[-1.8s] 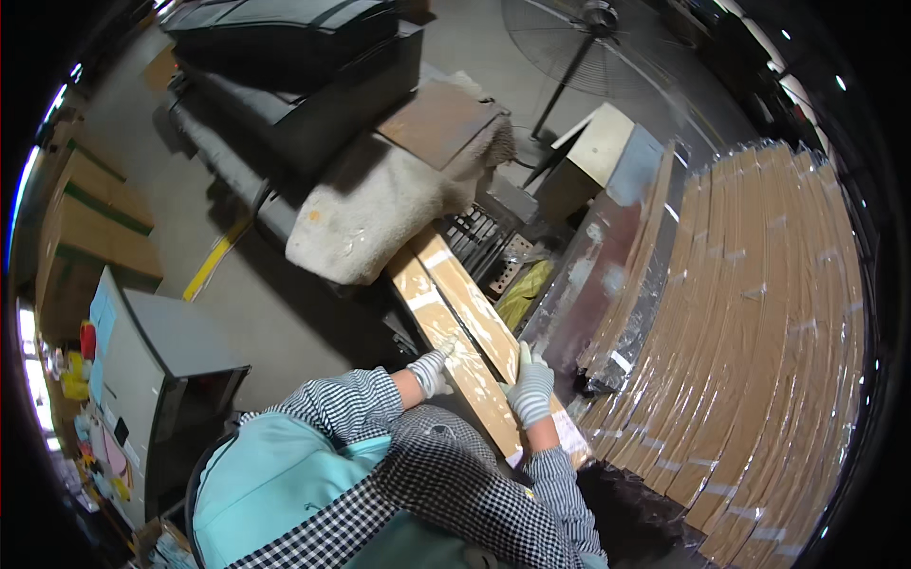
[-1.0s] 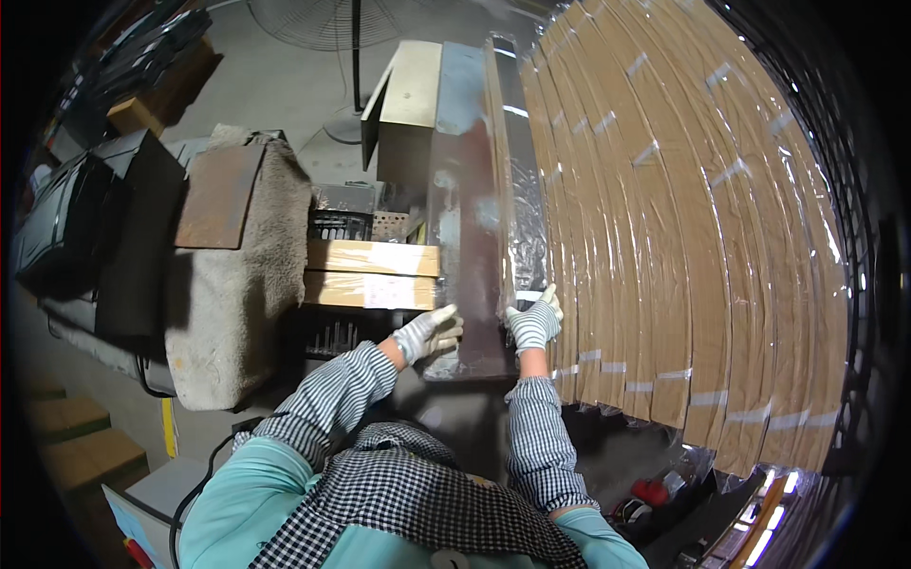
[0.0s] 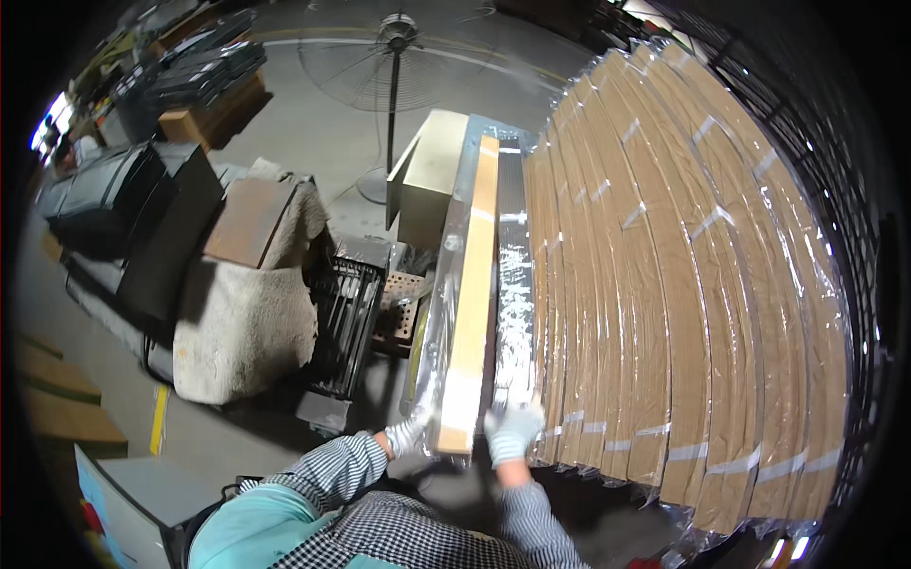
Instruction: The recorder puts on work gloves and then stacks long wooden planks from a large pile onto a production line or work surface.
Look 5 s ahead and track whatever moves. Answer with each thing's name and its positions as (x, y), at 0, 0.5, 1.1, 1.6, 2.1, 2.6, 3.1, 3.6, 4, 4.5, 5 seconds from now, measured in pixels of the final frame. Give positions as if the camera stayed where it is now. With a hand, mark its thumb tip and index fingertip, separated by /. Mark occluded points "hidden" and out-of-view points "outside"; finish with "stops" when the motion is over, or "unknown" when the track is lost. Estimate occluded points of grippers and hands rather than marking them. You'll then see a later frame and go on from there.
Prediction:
plastic-wrapped plank bundle: (467, 292) (448, 337) (376, 427) (363, 409) (396, 336) (361, 437) hidden hidden hidden hidden hidden
plastic-wrapped plank bundle: (514, 292) (482, 342) (381, 441) (376, 421) outside outside hidden hidden hidden hidden hidden
plastic-wrapped plank bundle: hidden hidden hidden hidden (869, 350) (829, 318) (722, 295) (651, 270) (582, 224) (468, 312) (449, 369)
plastic-wrapped plank bundle: hidden hidden hidden hidden hidden (845, 328) (836, 326) (807, 270) (744, 202) (548, 264) (484, 363)
left hand: (433, 404)/(457, 419) (474, 456)/(470, 444) (407, 437)/(417, 443) (330, 380)/(361, 381) (365, 327)/(384, 339) (628, 389)/(647, 371) (753, 305)/(755, 311) (623, 370)/(610, 266) (493, 319)/(554, 295) (447, 361)/(470, 365) (460, 440)/(461, 442)
right hand: (495, 413)/(519, 384) (482, 462)/(519, 444) (477, 483)/(491, 439) (426, 421)/(427, 392) unknown

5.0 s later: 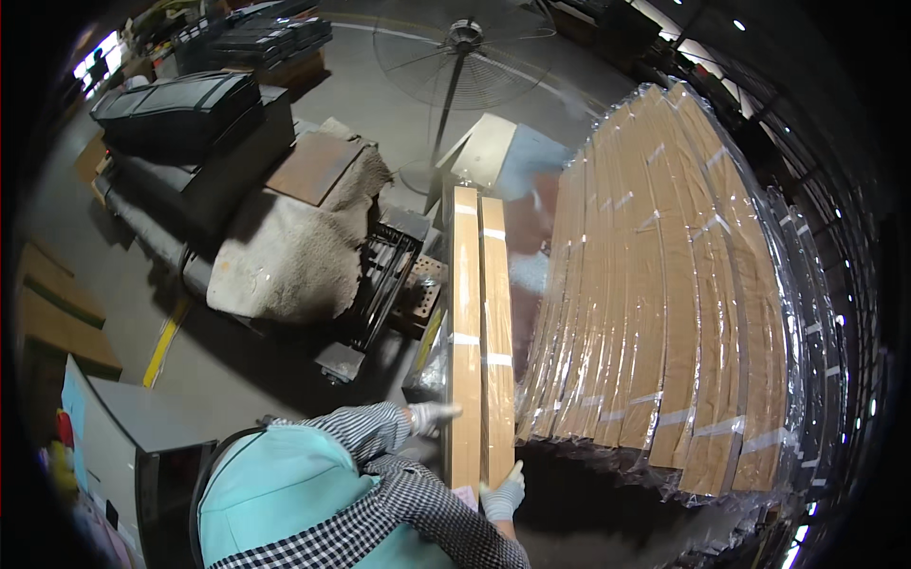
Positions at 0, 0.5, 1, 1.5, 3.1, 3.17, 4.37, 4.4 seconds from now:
plastic-wrapped plank bundle: (464, 341) (404, 371) (374, 362) (381, 356) hidden hidden hidden hidden
plastic-wrapped plank bundle: (497, 341) (428, 349) (397, 337) (412, 325) hidden hidden hidden hidden
plastic-wrapped plank bundle: hidden hidden hidden hidden (536, 262) (513, 278) (397, 385) (391, 379)
plastic-wrapped plank bundle: hidden hidden hidden hidden (677, 303) (622, 273) (395, 383) (387, 377)
left hand: (461, 411)/(460, 416) (442, 430)/(438, 435) (368, 349)/(392, 369) (322, 311)/(355, 324) (489, 293)/(531, 305) (474, 309)/(510, 327) (412, 396)/(414, 411) (406, 387)/(406, 402)
right hand: (483, 483)/(521, 464) (456, 472)/(479, 443) (452, 411)/(469, 366) (403, 330)/(412, 297) (559, 398)/(591, 373) (526, 393)/(579, 378) (465, 466)/(484, 432) (463, 457)/(481, 420)

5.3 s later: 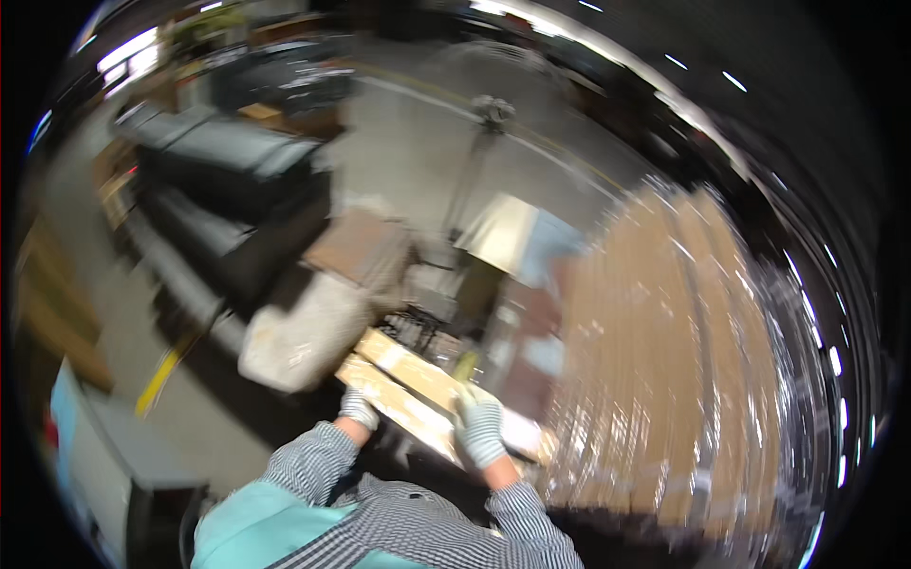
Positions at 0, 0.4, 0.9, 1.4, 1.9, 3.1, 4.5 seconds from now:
plastic-wrapped plank bundle: (401, 407) (432, 375) (445, 398) hidden hidden hidden hidden
plastic-wrapped plank bundle: (434, 385) (539, 402) (539, 402) hidden hidden hidden hidden
plastic-wrapped plank bundle: (698, 360) (698, 360) (617, 370) (529, 373) (493, 424) (399, 430) (466, 427)
plastic-wrapped plank bundle: hidden hidden (720, 438) (606, 352) (523, 424) (419, 408) (482, 408)
left hand: (353, 374)/(373, 368) (447, 389)/(456, 401) (587, 390)/(599, 391) (488, 414)/(506, 424) (467, 534)/(470, 533) (393, 412)/(397, 427) (680, 411)/(685, 400)
right hand: (456, 411)/(460, 386) (689, 481)/(711, 474) (667, 494)/(689, 486) (522, 459)/(566, 448) outside/(519, 557) (456, 468)/(471, 432) (793, 489)/(789, 497)

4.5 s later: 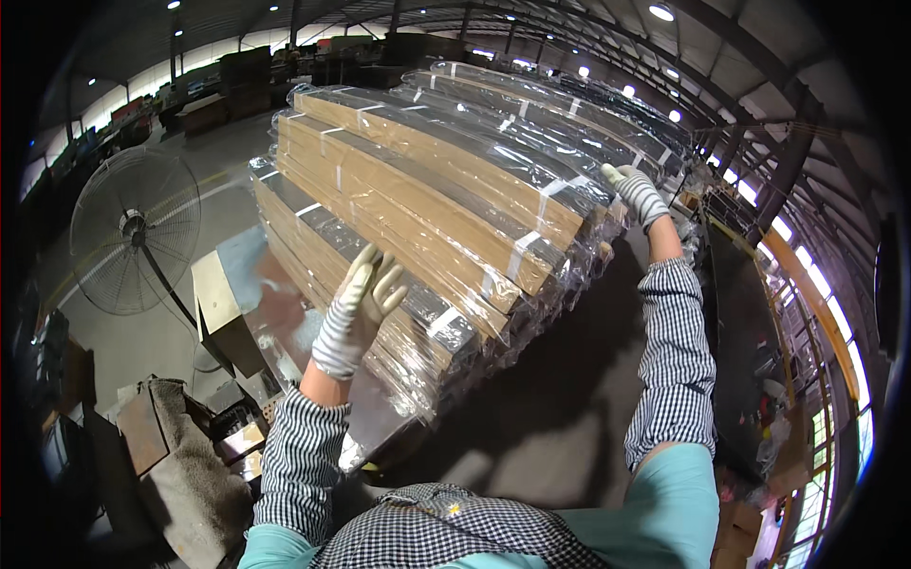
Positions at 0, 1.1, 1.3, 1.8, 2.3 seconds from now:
plastic-wrapped plank bundle: (498, 131) (441, 172) (343, 238) (330, 277) (303, 356)
plastic-wrapped plank bundle: hidden hidden (476, 148) (397, 209) (323, 258)
left hand: (357, 269)/(376, 248) (381, 229)/(398, 228) (307, 230)/(345, 224) (328, 311)/(324, 277) (294, 389)/(319, 375)
right hand: (601, 167)/(612, 175) (521, 253)/(537, 191) (581, 213)/(618, 159) (405, 338)/(455, 254) (382, 417)/(398, 370)

